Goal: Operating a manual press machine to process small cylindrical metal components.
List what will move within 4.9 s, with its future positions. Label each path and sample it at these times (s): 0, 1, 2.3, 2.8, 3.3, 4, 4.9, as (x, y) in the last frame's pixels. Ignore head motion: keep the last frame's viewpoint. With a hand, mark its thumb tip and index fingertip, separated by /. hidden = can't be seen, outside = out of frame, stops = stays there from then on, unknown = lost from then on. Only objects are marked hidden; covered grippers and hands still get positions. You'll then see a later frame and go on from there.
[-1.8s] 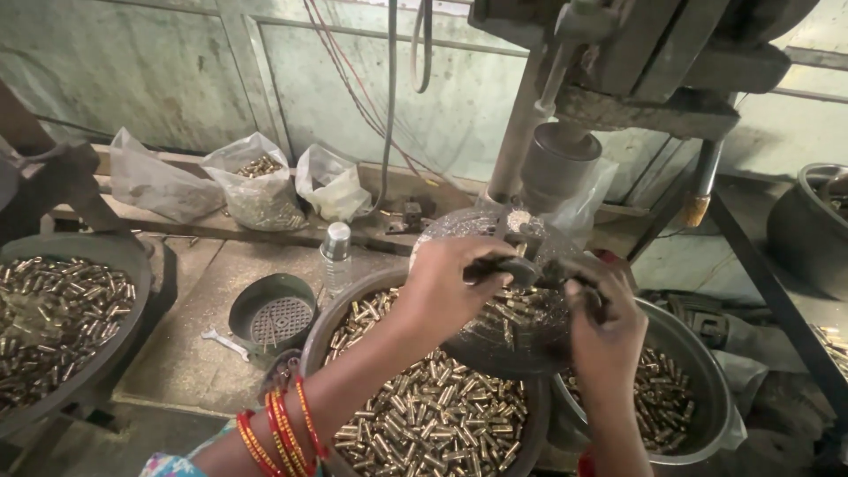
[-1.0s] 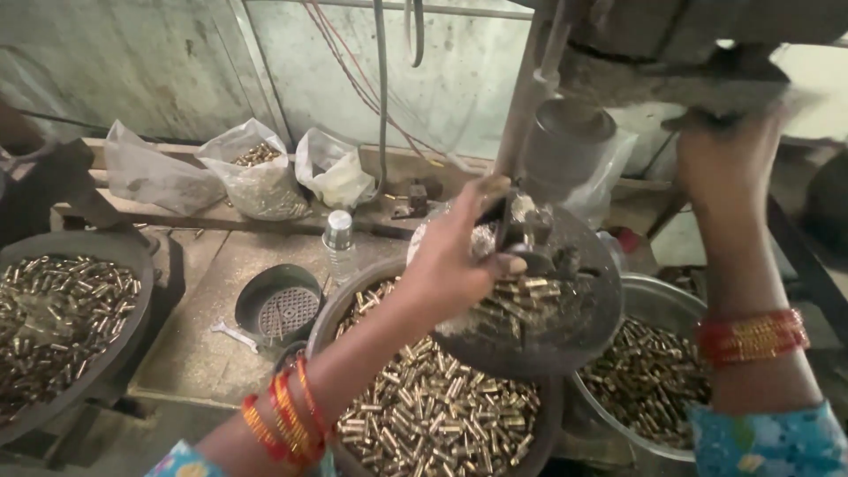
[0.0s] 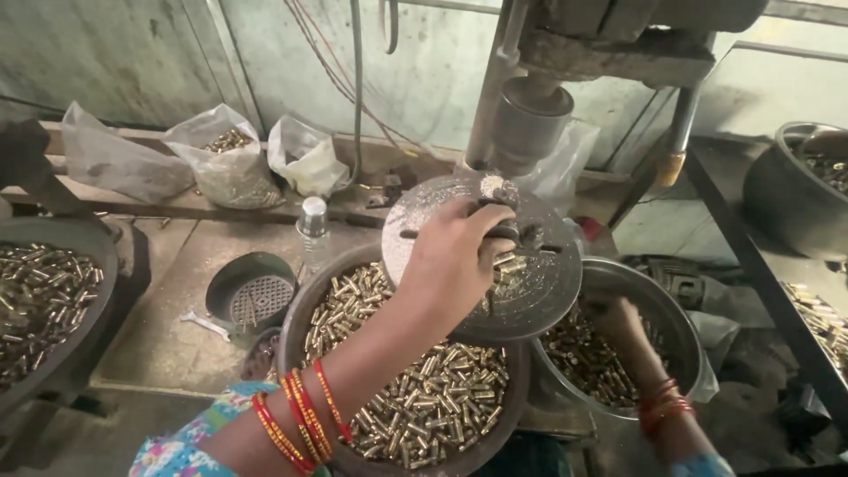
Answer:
dark metal holder with round end: (502, 233) (477, 241) (492, 231) (489, 230) (497, 233) (465, 245) (479, 237)
left hand: (489, 243)/(508, 212) (487, 259)/(502, 234) (486, 236)/(470, 164) (483, 241)/(473, 177) (480, 244)/(498, 209) (481, 265)/(491, 249) (473, 232)/(485, 232)
right hand: (582, 305)/(585, 296) (587, 269)/(582, 255) (625, 164)/(688, 130) (630, 77)/(648, 64) (585, 256)/(578, 249) (585, 289)/(586, 281) (528, 254)/(527, 237)

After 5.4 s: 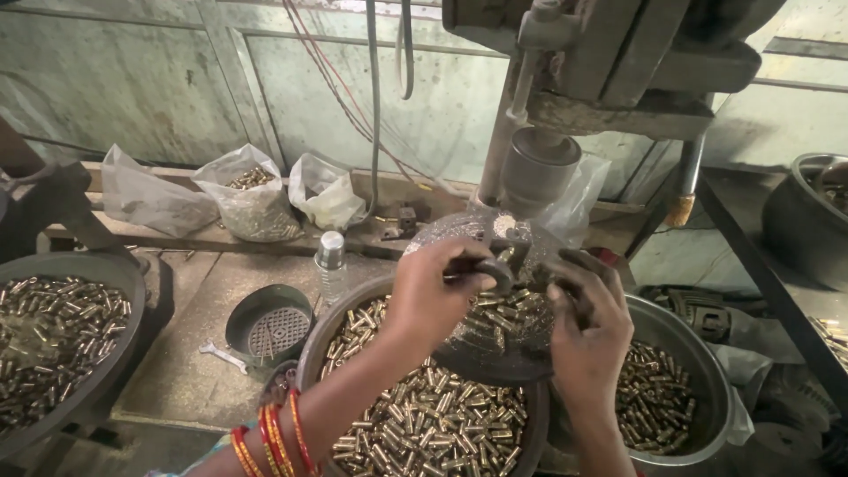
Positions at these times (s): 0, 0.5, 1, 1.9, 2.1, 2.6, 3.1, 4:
dark metal holder with round end: (485, 273) (503, 274) (504, 272) (504, 275) (508, 278) (466, 284) (500, 289) (493, 286)
left hand: (483, 284)/(495, 266) (488, 278)/(473, 207) (513, 278)/(494, 211) (509, 283)/(514, 255) (515, 286)/(519, 261) (481, 300)/(490, 285) (505, 294)/(525, 273) (499, 289)/(511, 285)
right hand: (549, 291)/(552, 262) (561, 290)/(565, 265) (656, 144)/(660, 132) (566, 371)/(569, 351) (570, 347)/(563, 347) (606, 337)/(608, 323) (581, 299)/(580, 285) (545, 307)/(546, 261)

